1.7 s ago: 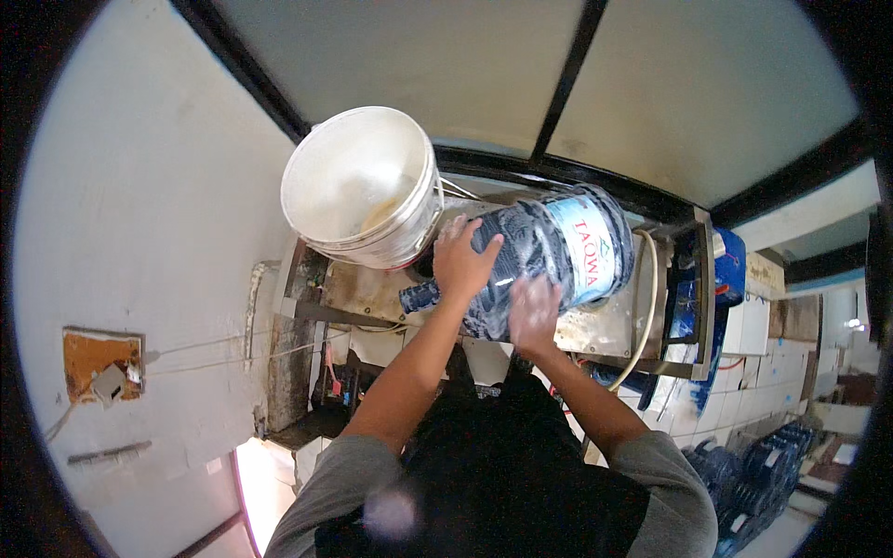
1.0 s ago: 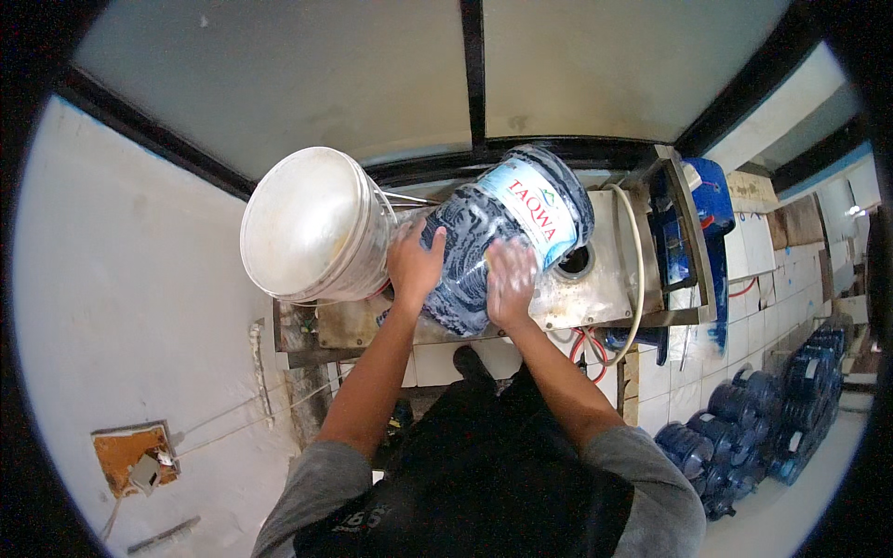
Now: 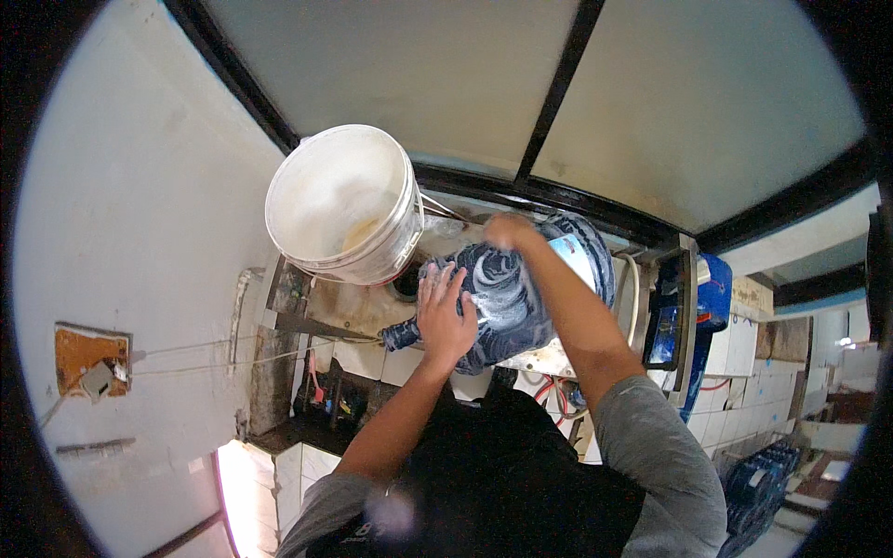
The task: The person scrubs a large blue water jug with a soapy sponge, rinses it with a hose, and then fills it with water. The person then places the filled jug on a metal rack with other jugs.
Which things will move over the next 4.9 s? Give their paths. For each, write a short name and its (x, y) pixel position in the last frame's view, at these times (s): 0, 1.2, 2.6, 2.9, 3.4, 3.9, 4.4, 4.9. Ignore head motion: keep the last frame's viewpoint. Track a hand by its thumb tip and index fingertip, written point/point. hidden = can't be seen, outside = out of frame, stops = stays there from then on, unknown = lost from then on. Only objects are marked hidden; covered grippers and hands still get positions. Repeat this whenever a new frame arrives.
large blue water jug with TAQWA label: (509, 293) (500, 279) (495, 284) (492, 292) (504, 284) (490, 289) (500, 285) (496, 284)
soapy yellow sponge: hidden (591, 303) (549, 292) (508, 235) (487, 259) (478, 272) (468, 286) (456, 294)
left hand: (465, 295)/(461, 269) (415, 275)/(396, 256) (441, 250)/(411, 238) (438, 249)/(415, 238) (438, 243)/(425, 235) (414, 243)/(421, 224) (404, 246)/(420, 227) (397, 252)/(408, 230)
right hand: (481, 238)/(494, 235) (573, 300)/(598, 279) (532, 294)/(536, 265) (484, 249)/(490, 233) (460, 269)/(466, 243) (436, 251)/(443, 245) (455, 313)/(445, 283) (444, 313)/(438, 284)

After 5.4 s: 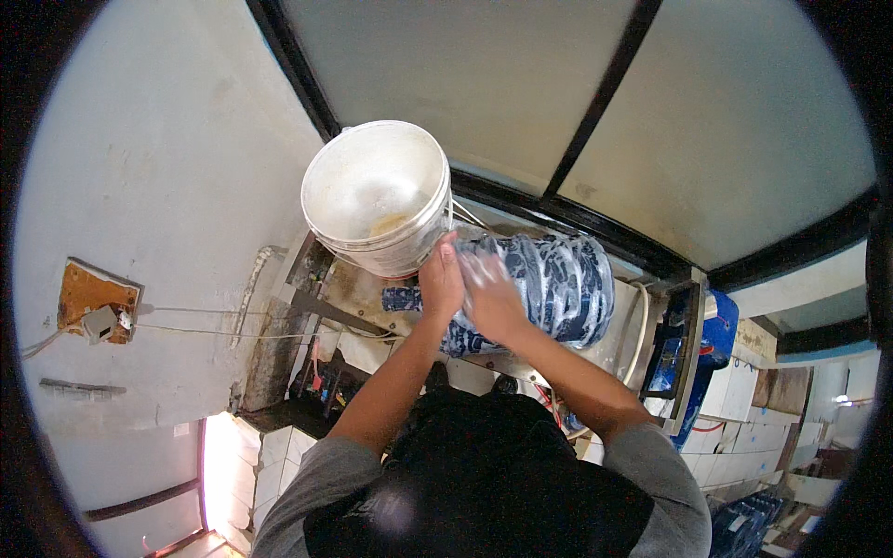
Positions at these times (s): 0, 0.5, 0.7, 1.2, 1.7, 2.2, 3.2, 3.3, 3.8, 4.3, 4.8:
large blue water jug with TAQWA label: (522, 292) (519, 289) (517, 299) (519, 298) (524, 296) (532, 294) (519, 299) (520, 298) (519, 301) (516, 305) (514, 316)
soapy yellow sponge: (507, 275) (529, 255) (537, 247) (556, 259) (581, 255) (593, 259) (550, 255) (562, 261) (555, 256) (544, 257) (519, 268)
left hand: (449, 247)/(454, 233) (487, 255)/(477, 240) (502, 276)/(484, 246) (503, 285)/(479, 245) (524, 268)/(501, 240) (531, 290)/(506, 252) (536, 300)/(507, 261) (536, 300)/(507, 261) (535, 301)/(506, 264) (486, 286)/(469, 260) (467, 299)/(454, 272)
right hand: (464, 291)/(463, 262) (492, 319)/(491, 288) (517, 256)/(520, 243) (539, 276)/(544, 262) (567, 265)/(572, 245) (590, 256)/(591, 256) (539, 251)/(546, 242) (547, 254)/(551, 238) (535, 260)/(542, 241) (531, 256)/(540, 247) (498, 269)/(504, 255)

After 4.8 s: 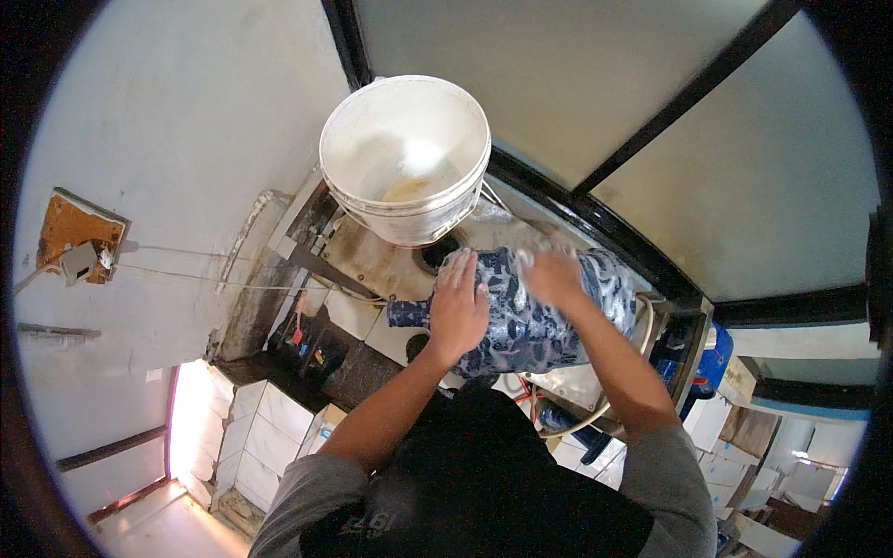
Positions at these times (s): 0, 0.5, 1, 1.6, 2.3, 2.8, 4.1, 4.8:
soapy yellow sponge: (536, 261) (511, 270) (591, 281) (628, 319) (607, 330) (606, 321) (518, 280) (518, 283)
left hand: (481, 286)/(471, 255) (477, 298)/(470, 266) (474, 304)/(443, 265) (437, 299)/(403, 289) (484, 258)/(448, 226) (466, 252)/(451, 228) (476, 265)/(475, 243) (456, 261)/(432, 226)
right hand: (515, 258)/(522, 244) (498, 270)/(500, 251) (580, 285)/(584, 266) (603, 313)/(620, 299) (599, 333)/(612, 312) (595, 317)/(605, 293) (500, 288)/(505, 265) (454, 252)/(463, 249)

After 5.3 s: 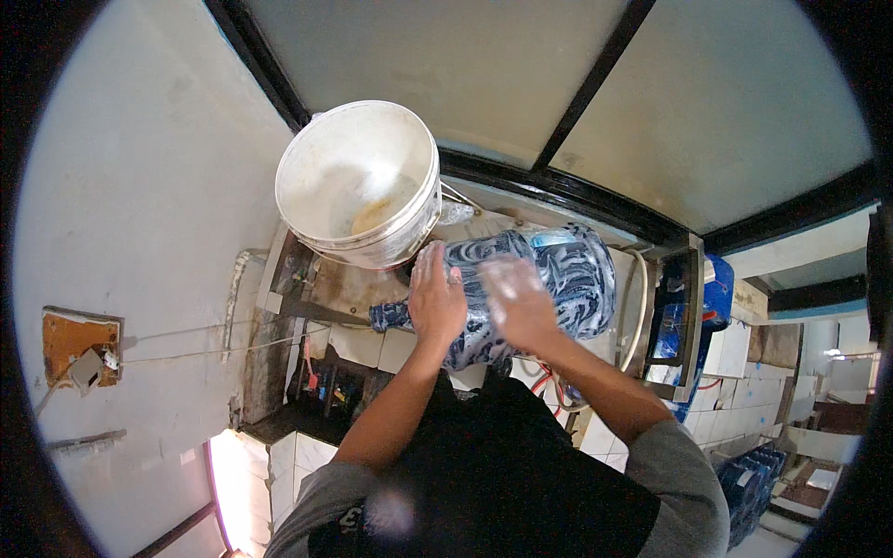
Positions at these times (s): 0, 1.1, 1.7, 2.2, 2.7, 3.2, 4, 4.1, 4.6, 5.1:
large blue water jug with TAQWA label: (513, 293) (519, 305) (518, 317) (515, 316) (510, 317) (497, 291) (506, 294) (501, 293) (509, 298) (510, 295)
soapy yellow sponge: (502, 276) (574, 241) hidden hidden (615, 334) (583, 330) hidden hidden hidden hidden
left hand: (459, 270)/(435, 246) (454, 300)/(430, 270) (448, 321)/(426, 296) (462, 329)/(421, 300) (416, 292)/(418, 334) (416, 326)/(382, 296) (445, 261)/(413, 245) (438, 261)/(410, 249) (439, 273)/(416, 258) (441, 259)/(420, 245)
right hand: (489, 295)/(485, 267) (570, 239)/(567, 229) (548, 250)/(548, 242) (613, 319)/(607, 321) (607, 325)/(606, 320) (561, 336)/(580, 307) (562, 222)/(559, 220) (551, 226)/(550, 223) (522, 234)/(526, 231) (487, 267)/(495, 243)

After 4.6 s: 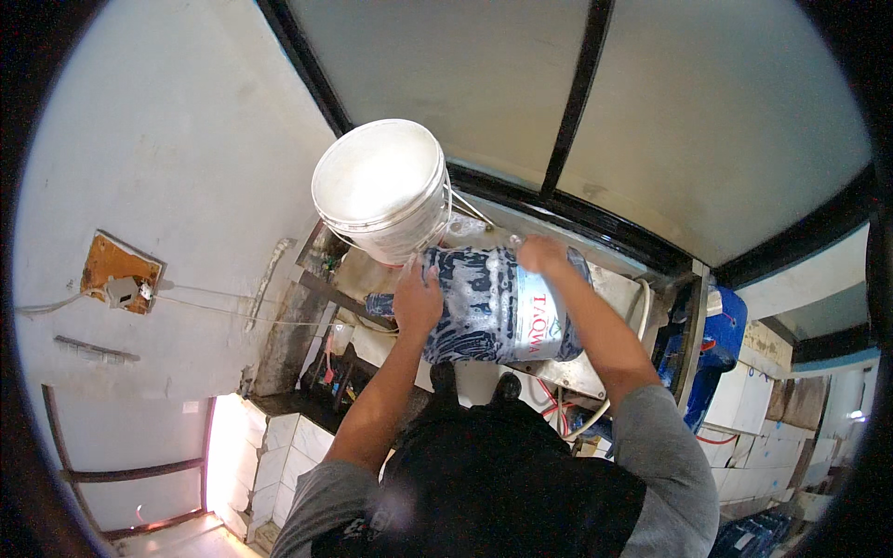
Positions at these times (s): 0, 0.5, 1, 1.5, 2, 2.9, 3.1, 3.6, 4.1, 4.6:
soapy yellow sponge: hidden hidden hidden hidden hidden (571, 262) (575, 274) (587, 305) (515, 287) (568, 283)
left hand: (434, 269)/(418, 255) (438, 258)/(423, 246) (444, 258)/(431, 241) (427, 252)/(437, 243) (422, 256)/(431, 244) (436, 280)/(417, 257) (414, 272)/(404, 262) (405, 259)/(410, 259) (442, 248)/(413, 251) (439, 248)/(411, 246)
right hand: (522, 248)/(529, 247) (478, 270)/(491, 250) (462, 301)/(468, 274) (434, 262)/(444, 245) (429, 276)/(440, 260) (561, 258)/(569, 248) (575, 267)/(582, 271) (568, 297)/(595, 268) (499, 305)/(504, 273) (552, 290)/(555, 263)

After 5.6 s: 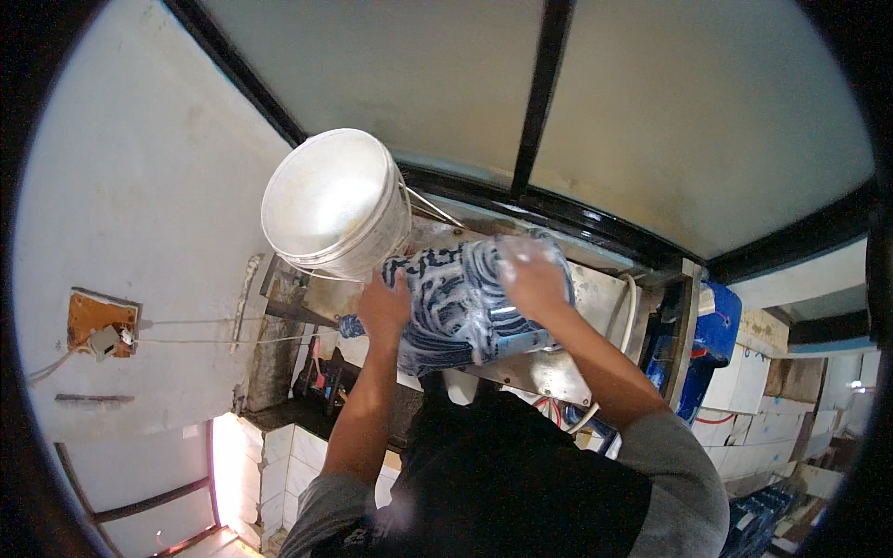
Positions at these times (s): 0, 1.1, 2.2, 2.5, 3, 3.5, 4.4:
soapy yellow sponge: (516, 262) (466, 262) (447, 289) (561, 293) (573, 294) (564, 339) (565, 317)
left hand: (401, 271)/(373, 268) (410, 276)/(408, 259) (422, 292)/(417, 264) (407, 306)/(395, 273) (372, 301)/(372, 306) (374, 363)/(364, 339) (433, 288)/(390, 263)
right hand: (505, 264)/(508, 236) (455, 264)/(467, 250) (433, 302)/(435, 273) (553, 290)/(564, 266) (548, 293)/(566, 287) (540, 346)/(564, 307) (567, 304)/(580, 290)

